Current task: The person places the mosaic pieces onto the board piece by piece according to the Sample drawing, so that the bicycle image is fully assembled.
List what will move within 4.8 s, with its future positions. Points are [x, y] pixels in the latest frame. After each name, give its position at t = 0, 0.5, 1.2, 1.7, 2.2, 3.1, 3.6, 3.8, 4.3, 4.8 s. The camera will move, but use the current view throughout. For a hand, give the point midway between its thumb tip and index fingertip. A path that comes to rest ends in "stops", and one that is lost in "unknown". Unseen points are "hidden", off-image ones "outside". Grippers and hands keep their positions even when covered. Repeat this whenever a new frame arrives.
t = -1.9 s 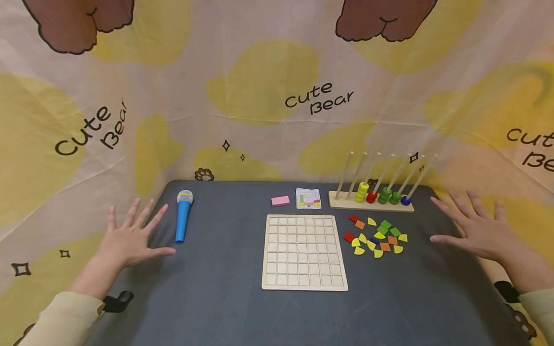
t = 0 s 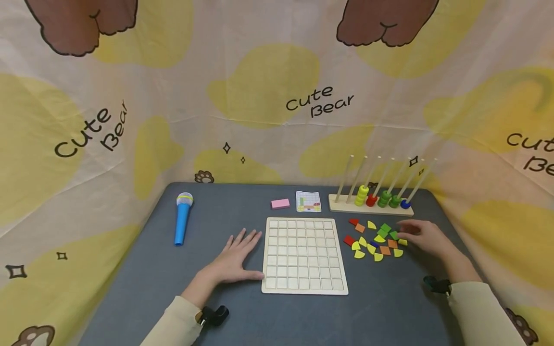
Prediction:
green square tile: [395, 235] [393, 234] [394, 232] [386, 218] [367, 216] [333, 221] [313, 226] [307, 228] [293, 233] [284, 238]
right hand: [394, 231] [391, 235] [392, 234] [384, 219] [367, 216] [331, 222] [312, 227] [305, 229] [291, 233] [282, 237]

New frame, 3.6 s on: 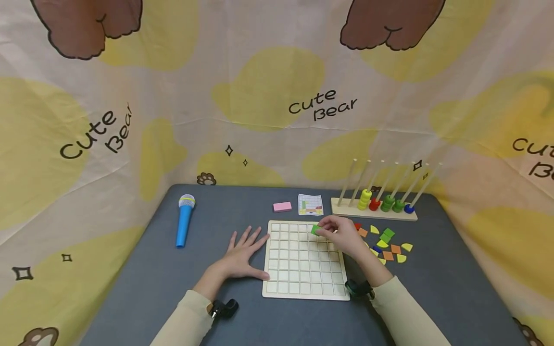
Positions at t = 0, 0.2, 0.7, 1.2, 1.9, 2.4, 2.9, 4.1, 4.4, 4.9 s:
green square tile: [315, 230] [308, 232] [295, 237] [286, 241] [284, 244] stops
right hand: [314, 230] [307, 232] [293, 236] [284, 240] [281, 243] [283, 232] [299, 224] [354, 218] [368, 220] [384, 223]

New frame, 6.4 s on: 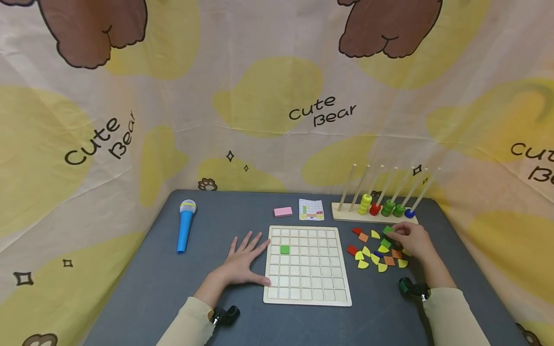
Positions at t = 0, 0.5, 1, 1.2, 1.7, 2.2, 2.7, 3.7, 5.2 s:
green square tile: [387, 231] [377, 226] [360, 228] [353, 229] [336, 232] [318, 240] [302, 251] [284, 259] [285, 259]
right hand: [387, 233] [375, 227] [360, 229] [353, 229] [335, 232] [317, 240] [299, 251] [281, 258] [319, 235]

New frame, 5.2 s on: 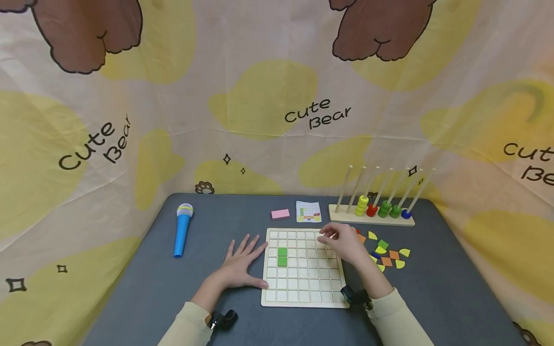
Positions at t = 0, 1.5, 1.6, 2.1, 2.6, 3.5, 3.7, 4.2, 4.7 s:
yellow quarter-circle tile: [372, 235] [372, 235] [372, 235] [370, 234] [367, 231] [344, 228] [338, 230] [324, 234] [312, 240]
right hand: [316, 237] [368, 234] [368, 234] [368, 236] [365, 234] [342, 230] [336, 232] [320, 237] [309, 243]

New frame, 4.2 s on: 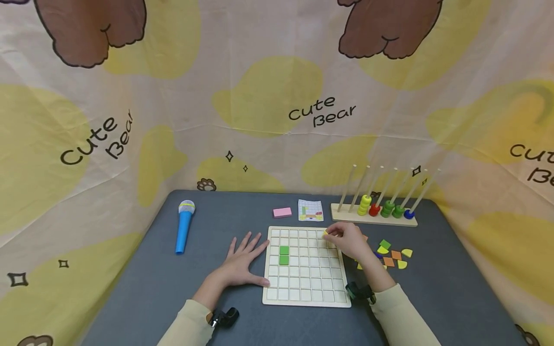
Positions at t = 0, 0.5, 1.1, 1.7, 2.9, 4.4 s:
yellow quarter-circle tile: [326, 234] [315, 239] [296, 248] [293, 250] stops
right hand: [322, 236] [311, 242] [293, 250] [289, 251] [290, 251] [354, 233]

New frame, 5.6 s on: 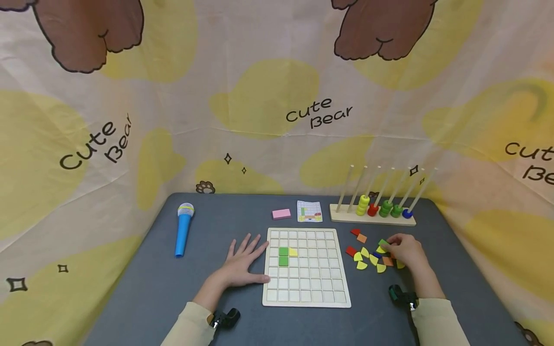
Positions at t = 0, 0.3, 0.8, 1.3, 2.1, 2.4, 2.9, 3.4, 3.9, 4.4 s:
green square tile: [383, 243] [383, 243] [377, 234] [363, 233] [340, 237] [333, 236] [318, 245] [300, 257] [285, 268] [283, 271]
right hand: [384, 246] [385, 245] [376, 237] [362, 236] [338, 238] [332, 238] [315, 247] [297, 259] [283, 266] [280, 270]

